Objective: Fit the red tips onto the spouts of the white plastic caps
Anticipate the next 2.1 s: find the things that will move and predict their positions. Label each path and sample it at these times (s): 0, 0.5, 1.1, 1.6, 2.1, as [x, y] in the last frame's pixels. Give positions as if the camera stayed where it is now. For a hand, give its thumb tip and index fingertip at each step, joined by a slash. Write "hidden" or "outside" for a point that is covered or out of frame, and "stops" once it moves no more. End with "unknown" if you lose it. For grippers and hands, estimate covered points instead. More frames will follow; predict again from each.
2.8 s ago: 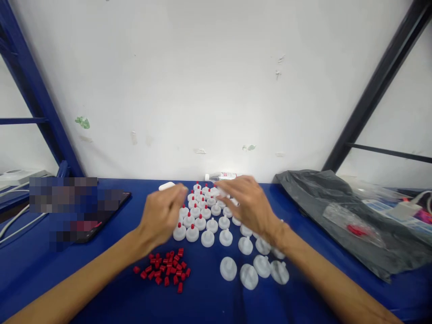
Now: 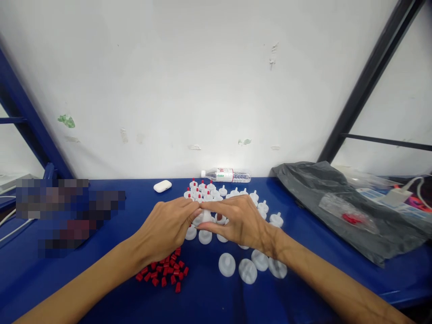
white plastic spout cap: [205, 217] [245, 170] [234, 190] stops
left hand: [201, 216]/[194, 222] [171, 191]/[162, 196] [173, 211]/[167, 210] [174, 211]/[167, 210] [182, 227]/[162, 229]
right hand: [198, 227]/[199, 207] [242, 174]/[240, 167] [230, 189]/[230, 187] [228, 195]/[230, 194] [228, 189]/[226, 193]

